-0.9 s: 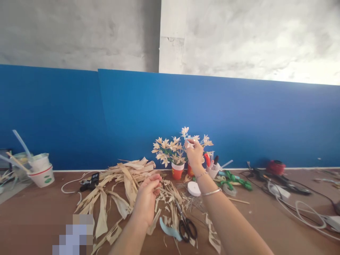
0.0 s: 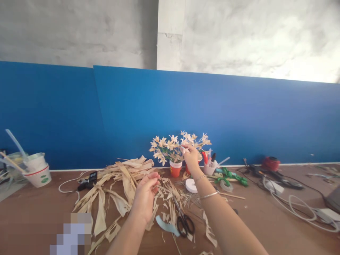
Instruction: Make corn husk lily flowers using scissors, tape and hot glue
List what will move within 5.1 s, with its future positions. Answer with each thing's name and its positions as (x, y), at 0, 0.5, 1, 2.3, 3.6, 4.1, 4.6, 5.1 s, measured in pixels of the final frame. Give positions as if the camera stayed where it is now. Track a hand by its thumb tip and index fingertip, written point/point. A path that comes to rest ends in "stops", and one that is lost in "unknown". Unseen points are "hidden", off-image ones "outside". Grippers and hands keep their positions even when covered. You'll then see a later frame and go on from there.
black-handled scissors: (182, 218) (182, 218) (182, 218) (183, 215) (182, 197) (186, 195) stops
long wide dried corn husk: hidden hidden hidden hidden (136, 173) (151, 180) stops
left hand: (158, 179)/(157, 174) (158, 179)/(157, 175) (159, 180)/(158, 175) (165, 222)/(171, 220) (130, 190)/(130, 180) (139, 196)/(142, 190) (143, 204)/(149, 200) (138, 188)/(140, 186)
right hand: (181, 147)/(180, 147) (182, 153)/(180, 150) (186, 159)/(185, 156) (188, 219)/(183, 215) (185, 205)/(181, 192) (188, 202)/(184, 191) stops

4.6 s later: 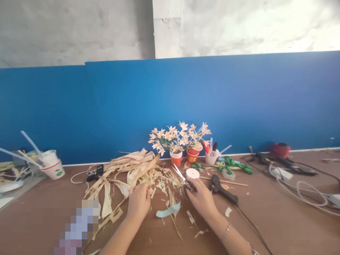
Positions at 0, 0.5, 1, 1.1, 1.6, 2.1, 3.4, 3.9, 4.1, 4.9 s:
black-handled scissors: (184, 181) (185, 180) (186, 181) (186, 180) (187, 180) (187, 180) (187, 180) (186, 180) (186, 181) (183, 189)
light blue curved strip: (168, 211) (168, 211) (171, 212) (165, 213) (148, 200) stops
left hand: (146, 192)/(152, 189) (140, 178)/(143, 176) (173, 198)/(171, 202) (171, 195)/(170, 199) (139, 171)/(137, 174) (161, 186)/(164, 177) (164, 210)/(164, 202) (163, 203)/(166, 201) (185, 229)/(189, 208) (168, 225)/(168, 203)
right hand: (190, 189)/(186, 180) (190, 188)/(186, 179) (190, 188)/(186, 179) (190, 188)/(186, 179) (189, 187)/(186, 179) (190, 187)/(187, 178) (190, 188)/(186, 179) (189, 188)/(186, 179) (189, 188)/(186, 178) (187, 195)/(180, 186)

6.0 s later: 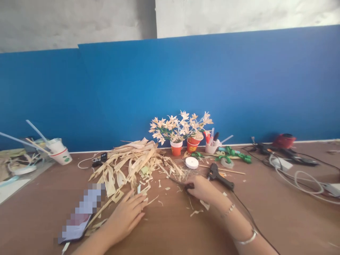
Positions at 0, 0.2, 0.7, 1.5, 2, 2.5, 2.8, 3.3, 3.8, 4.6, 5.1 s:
black-handled scissors: (184, 185) (184, 186) (184, 185) (183, 185) (183, 185) (183, 184) (183, 182) (182, 182) (181, 176) (181, 175) (178, 177)
light blue curved strip: (139, 189) (140, 188) (143, 186) (151, 189) (111, 157) (189, 153) (206, 160) stops
long wide dried corn husk: (142, 160) (142, 160) (142, 160) (142, 160) (142, 160) (142, 160) (142, 160) (142, 161) (125, 143) (150, 163) (161, 176)
left hand: (141, 214)/(150, 206) (126, 205)/(137, 203) (156, 209)/(163, 194) (143, 195)/(146, 185) (114, 156)/(114, 157) (175, 164)/(172, 153) (169, 209)/(164, 188) (136, 167)/(138, 168) (129, 153)/(128, 156) (157, 169)/(154, 166) (166, 178)/(173, 174)
right hand: (192, 191)/(187, 191) (192, 191)/(186, 191) (192, 191)/(186, 190) (192, 191)/(185, 190) (190, 191)/(184, 190) (188, 188)/(181, 183) (188, 187)/(182, 182) (187, 187)/(180, 182) (186, 183)/(180, 175) (174, 175)/(176, 167) (176, 181)/(172, 178)

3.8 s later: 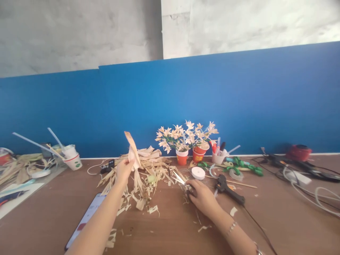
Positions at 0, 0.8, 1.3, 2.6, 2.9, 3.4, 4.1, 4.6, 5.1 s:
black-handled scissors: (186, 186) (187, 185) (184, 187) (190, 193) (210, 177) (206, 176) (190, 184) (197, 202) (200, 188)
long wide dried corn husk: (132, 150) (156, 170) (166, 182) (169, 188) (164, 183) (160, 180) (173, 188) (125, 174) (132, 175)
left hand: (134, 160)/(134, 163) (162, 178)/(159, 174) (171, 187)/(178, 183) (172, 191)/(178, 191) (168, 186)/(173, 185) (164, 181)/(165, 174) (178, 194)/(180, 191) (138, 173)/(135, 170) (145, 174)/(143, 176)
right hand: (192, 193)/(185, 184) (180, 184)/(181, 177) (182, 191)/(177, 188) (191, 187)/(176, 194) (218, 175)/(198, 170) (203, 176)/(197, 175) (187, 187)/(185, 188) (193, 210)/(197, 211) (197, 192)/(201, 198)

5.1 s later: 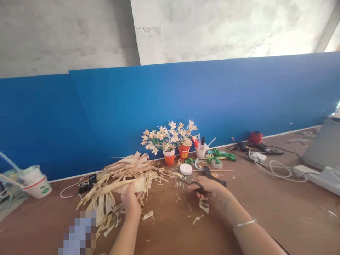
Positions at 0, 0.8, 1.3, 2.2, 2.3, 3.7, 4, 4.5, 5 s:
black-handled scissors: (190, 183) (186, 186) (185, 187) (174, 189) (173, 190) (173, 183) (175, 181) (175, 181) (169, 200)
long wide dried corn husk: (120, 186) (124, 185) (146, 183) (150, 185) (153, 186) (152, 187) (151, 188) (147, 188) (136, 187)
left hand: (134, 182)/(132, 185) (137, 181)/(138, 184) (151, 181)/(154, 179) (163, 186)/(159, 183) (165, 187)/(161, 183) (165, 184)/(162, 190) (164, 183)/(162, 190) (160, 182)/(158, 191) (147, 179)/(146, 192)
right hand: (187, 188)/(192, 193) (184, 190)/(190, 194) (182, 192)/(188, 196) (165, 199)/(168, 186) (165, 198)/(168, 186) (168, 198)/(169, 188) (170, 192)/(170, 185) (168, 190)/(171, 184) (165, 207)/(165, 206)

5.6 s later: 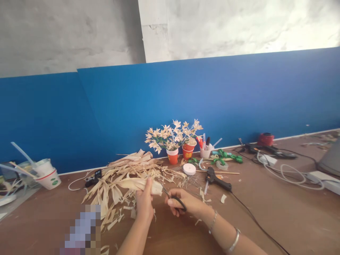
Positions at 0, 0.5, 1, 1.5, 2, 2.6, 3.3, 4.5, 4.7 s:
black-handled scissors: (171, 197) (171, 196) (173, 196) (174, 198) (176, 200) (176, 200) (176, 203) stops
left hand: (152, 178)/(150, 192) (151, 177)/(149, 191) (153, 177)/(150, 191) (155, 178)/(153, 188) (157, 179)/(155, 189) (157, 180)/(157, 181) (155, 179)/(156, 180) (155, 179)/(157, 182) (155, 179)/(156, 183)
right hand: (167, 202)/(168, 204) (167, 201)/(170, 205) (170, 202)/(172, 205) (173, 206)/(175, 208) (175, 210)/(176, 211) (175, 211)/(176, 211) (173, 215)/(174, 213) stops

